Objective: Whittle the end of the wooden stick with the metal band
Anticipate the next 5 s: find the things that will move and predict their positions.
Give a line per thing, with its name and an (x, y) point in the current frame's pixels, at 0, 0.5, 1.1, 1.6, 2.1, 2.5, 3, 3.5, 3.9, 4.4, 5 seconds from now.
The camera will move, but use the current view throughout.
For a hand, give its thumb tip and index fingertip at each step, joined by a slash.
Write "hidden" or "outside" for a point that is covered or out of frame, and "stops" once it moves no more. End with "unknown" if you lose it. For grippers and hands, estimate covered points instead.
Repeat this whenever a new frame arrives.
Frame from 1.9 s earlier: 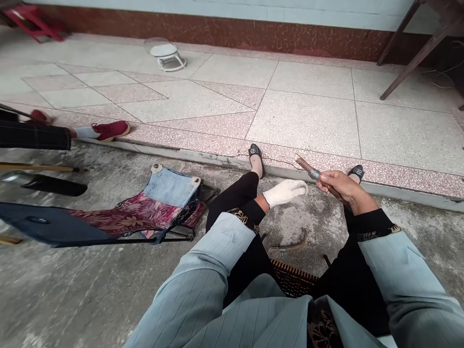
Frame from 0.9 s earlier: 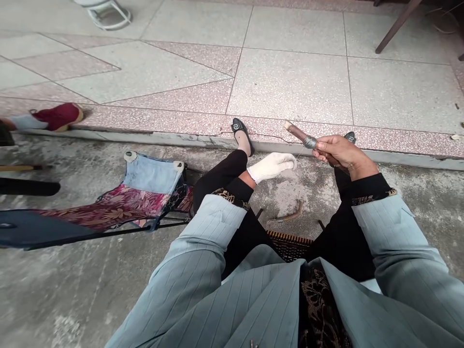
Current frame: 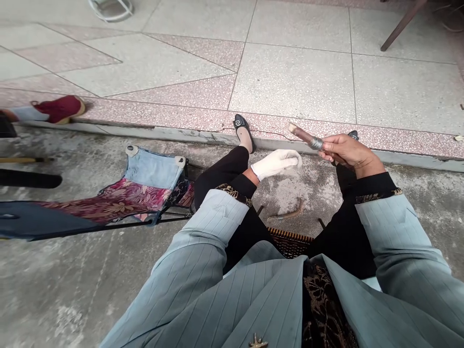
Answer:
wooden stick wrapped with metal wire: (320, 146) (311, 152) (309, 169) (314, 149) (316, 166) (312, 149) (307, 177) (310, 154) (309, 182) (321, 144) (309, 179)
left hand: (301, 164)/(301, 168) (298, 170)/(299, 172) (298, 169)/(299, 170) (297, 167)/(296, 169) (298, 168)/(299, 170) (297, 170)/(297, 172) (300, 173)/(299, 174) (297, 170)/(297, 171) (299, 177)/(299, 177) (302, 165)/(302, 169) (298, 171)/(298, 173)
right hand: (319, 150)/(317, 157) (309, 155)/(312, 159) (312, 173)/(305, 175) (311, 151)/(312, 154) (315, 168)/(311, 172) (307, 152)/(310, 154) (308, 180)/(303, 181) (308, 156)/(309, 157) (309, 185)/(311, 188) (316, 143)/(319, 150) (308, 183)/(315, 185)

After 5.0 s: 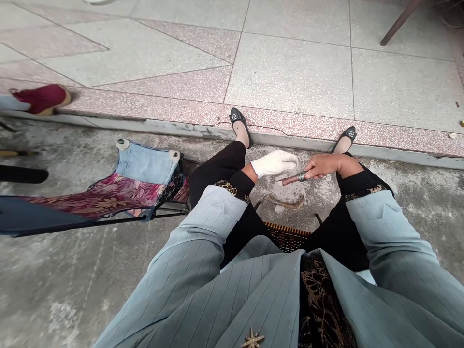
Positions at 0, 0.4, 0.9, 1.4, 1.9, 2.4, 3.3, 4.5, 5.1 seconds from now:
wooden stick wrapped with metal wire: (307, 174) (322, 136) (309, 162) (319, 136) (306, 174) (316, 139) (319, 140) (311, 153) (318, 143)
left hand: (296, 167)/(296, 169) (300, 162)/(300, 166) (295, 171)/(295, 174) (296, 161)/(297, 164) (292, 165)/(293, 167) (295, 162)/(295, 164) (296, 159)/(296, 162) (294, 169)/(297, 169) (297, 157)/(295, 162)
right hand: (306, 178)/(312, 181) (319, 132)/(321, 141) (305, 167)/(311, 168) (315, 133)/(319, 143) (304, 179)/(313, 180) (311, 138)/(315, 144) (314, 136)/(317, 146) (307, 154)/(313, 158) (317, 142)/(318, 150)

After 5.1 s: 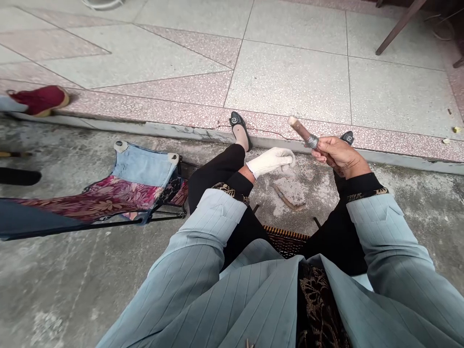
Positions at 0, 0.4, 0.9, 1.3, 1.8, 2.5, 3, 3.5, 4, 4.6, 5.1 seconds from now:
wooden stick wrapped with metal wire: (317, 147) (332, 139) (386, 257) (395, 290) (413, 259) outside outside outside outside outside outside
left hand: (296, 161)/(293, 166) (305, 169)/(300, 178) (337, 245)/(329, 242) (355, 248)/(349, 257) (335, 246)/(328, 231) (312, 231)/(303, 239) (347, 272)/(352, 246) (320, 249)/(327, 245) (351, 287)/(323, 270) (308, 231)/(305, 227) (345, 285)/(328, 267)
right hand: (316, 146)/(316, 154) (329, 131)/(332, 142) (368, 276)/(375, 262) (406, 306)/(369, 259) (461, 264)/(402, 223) outside unknown

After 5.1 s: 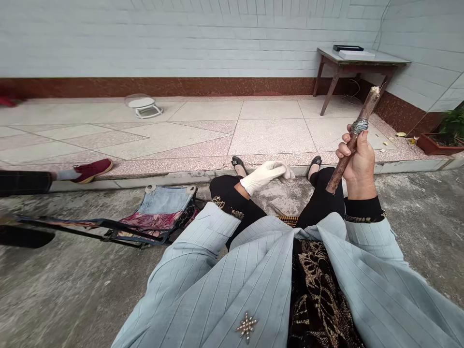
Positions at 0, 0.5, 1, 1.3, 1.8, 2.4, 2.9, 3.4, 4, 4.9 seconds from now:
wooden stick wrapped with metal wire: (353, 139) (357, 138) (366, 139) (360, 142) (359, 143) (360, 139) (339, 141) (337, 145) (327, 154) (325, 149)
left hand: (289, 171)/(288, 178) (286, 172)/(286, 166) (274, 156)/(270, 160) (264, 136)/(254, 142) (262, 125)/(255, 130) (266, 131)/(267, 127) (306, 154)/(315, 148) (319, 162)/(322, 160) (314, 182)/(316, 182) (293, 166)/(296, 167)
right hand: (367, 124)/(350, 129) (372, 122)/(353, 129) (383, 123)/(365, 128) (378, 124)/(360, 128) (378, 124)/(358, 129) (373, 126)/(355, 129) (350, 130)/(332, 133) (349, 129)/(331, 134) (332, 137)/(316, 148) (327, 134)/(317, 142)

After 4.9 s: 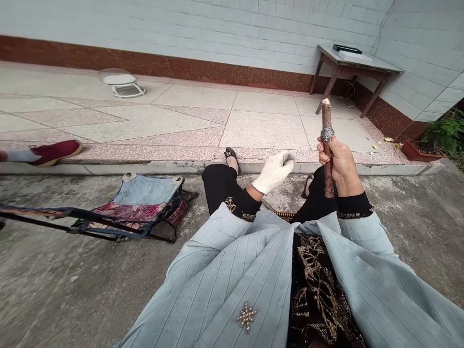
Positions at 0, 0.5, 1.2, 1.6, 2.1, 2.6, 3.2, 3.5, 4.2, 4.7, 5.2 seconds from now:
wooden stick wrapped with metal wire: (328, 148) (315, 148) (318, 140) (317, 138) (316, 136) (311, 146) (312, 178) (317, 146) (316, 154) stops
left hand: (293, 163)/(296, 164) (290, 164)/(294, 166) (299, 165)/(306, 164) (299, 161)/(304, 167) (303, 167)/(307, 168) (289, 162)/(288, 162) (296, 165)/(297, 167) (303, 166)/(304, 167) (301, 160)/(302, 165) (300, 163)/(302, 155) (295, 159)/(296, 152)
right hand: (331, 133)/(319, 141) (309, 146)/(311, 141) (319, 127)/(313, 133) (321, 133)/(310, 134) (322, 133)/(307, 131) (307, 141)/(304, 143) (310, 180)/(313, 183) (312, 145)/(315, 151) (304, 157)/(304, 149) (306, 151)/(309, 153) (307, 151)/(306, 151)

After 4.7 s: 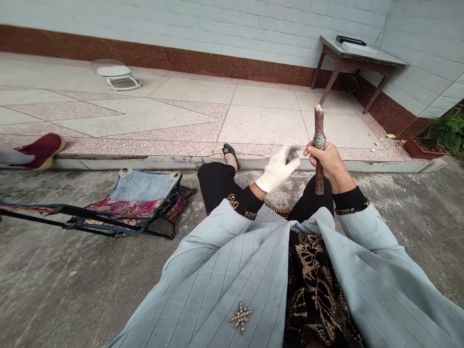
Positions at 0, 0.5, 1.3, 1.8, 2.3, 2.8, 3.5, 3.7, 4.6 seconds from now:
wooden stick wrapped with metal wire: (319, 150) (319, 151) (315, 150) (319, 151) (316, 154) (323, 160) (312, 183) (320, 162) (316, 187)
left hand: (299, 160)/(301, 151) (293, 156)/(295, 148) (289, 145)/(288, 154) (290, 159)/(294, 144) (294, 153)/(294, 158) (291, 167)/(289, 170) (301, 174)/(301, 176) (303, 164)/(303, 171) (295, 174)/(296, 175)
right hand: (306, 148)/(309, 149) (306, 148)/(305, 148) (301, 151)/(303, 151) (305, 146)/(310, 149) (304, 149)/(307, 152) (316, 150)/(316, 153) (316, 187)/(311, 186) (316, 166)/(316, 171) (312, 189)/(313, 182)

